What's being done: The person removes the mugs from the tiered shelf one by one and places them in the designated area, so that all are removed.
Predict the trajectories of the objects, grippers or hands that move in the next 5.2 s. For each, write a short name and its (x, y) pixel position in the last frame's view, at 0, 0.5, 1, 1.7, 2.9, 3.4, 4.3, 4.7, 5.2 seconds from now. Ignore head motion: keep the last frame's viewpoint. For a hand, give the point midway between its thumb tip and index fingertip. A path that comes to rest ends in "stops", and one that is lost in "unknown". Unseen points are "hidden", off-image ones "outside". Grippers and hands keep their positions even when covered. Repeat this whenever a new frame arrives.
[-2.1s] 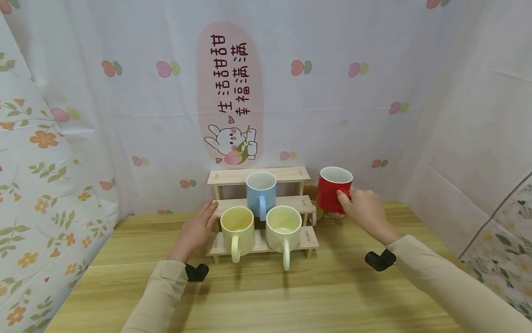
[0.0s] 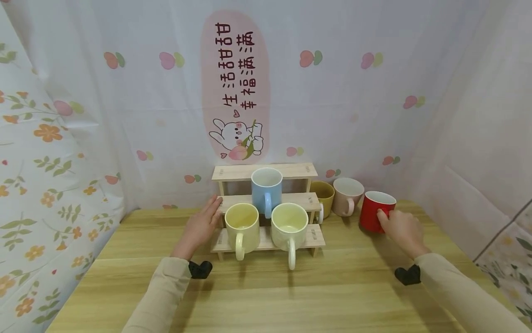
red mug: (377, 211) (376, 210) (376, 206) (373, 198) stops
right hand: (390, 222) (388, 221) (386, 219) (382, 216) (384, 212) (374, 210) (346, 208) (331, 211) (303, 211)

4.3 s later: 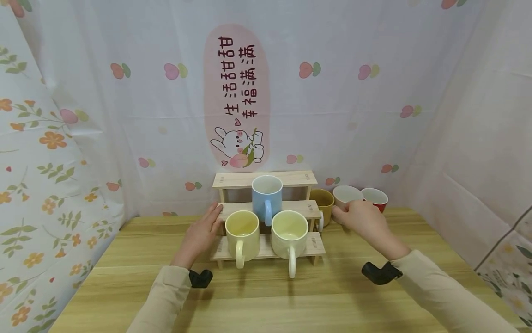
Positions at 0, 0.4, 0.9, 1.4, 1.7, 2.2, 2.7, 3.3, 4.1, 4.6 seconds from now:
light blue mug: (267, 197) (267, 197) (267, 197) (267, 197) (267, 197) (267, 196) (266, 197) (265, 192) (286, 182) (308, 181)
right hand: (346, 216) (331, 219) (303, 219) (283, 214) (273, 211) (272, 212) (274, 210) (276, 204) (299, 194) (323, 194)

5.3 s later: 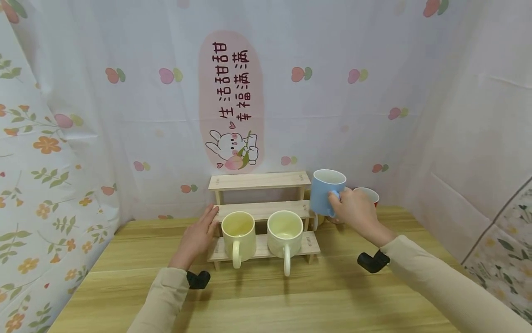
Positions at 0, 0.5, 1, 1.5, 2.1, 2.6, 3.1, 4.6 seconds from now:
light blue mug: (327, 192) (337, 207) (334, 221) (333, 229) (332, 228) stops
right hand: (342, 202) (351, 215) (349, 229) (348, 238) (344, 242) (340, 242) (338, 240) (310, 255)

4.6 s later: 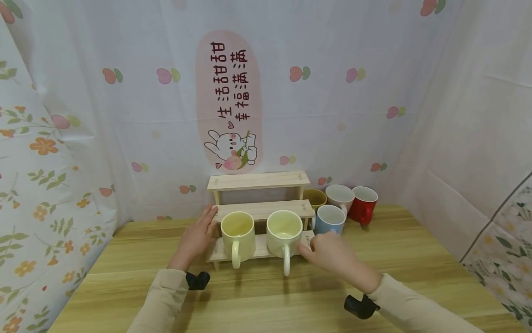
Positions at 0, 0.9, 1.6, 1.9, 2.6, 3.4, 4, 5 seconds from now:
wide pale green-cream mug: (283, 233) (284, 233) (285, 233) (287, 234) (302, 235) (336, 239) (362, 240) (361, 236)
right hand: (309, 254) (292, 260) (301, 254) (304, 253) (321, 255) (357, 262) (384, 260) (378, 252)

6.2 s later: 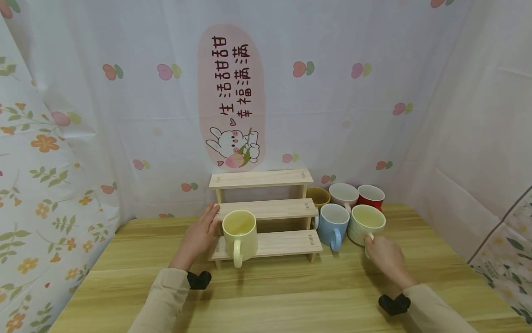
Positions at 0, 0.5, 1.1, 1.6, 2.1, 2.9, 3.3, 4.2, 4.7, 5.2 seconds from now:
right hand: (376, 245) (374, 240) (376, 239) (364, 244) (338, 251) (272, 258) (249, 260) (256, 256) (255, 252) (263, 251)

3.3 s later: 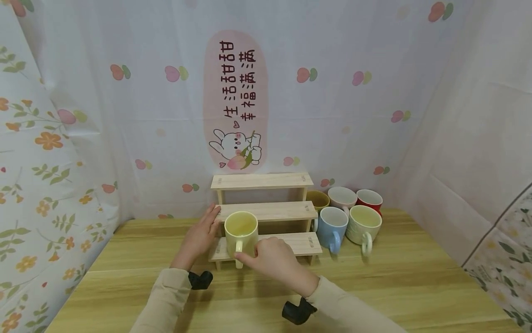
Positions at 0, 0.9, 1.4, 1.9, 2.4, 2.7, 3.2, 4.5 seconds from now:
light yellow mug: (241, 235) (245, 235) (246, 235) (249, 237) (260, 243) (273, 247) (305, 250) (355, 258)
right hand: (252, 261) (258, 256) (257, 253) (264, 252) (279, 259) (293, 262) (325, 268) (375, 276)

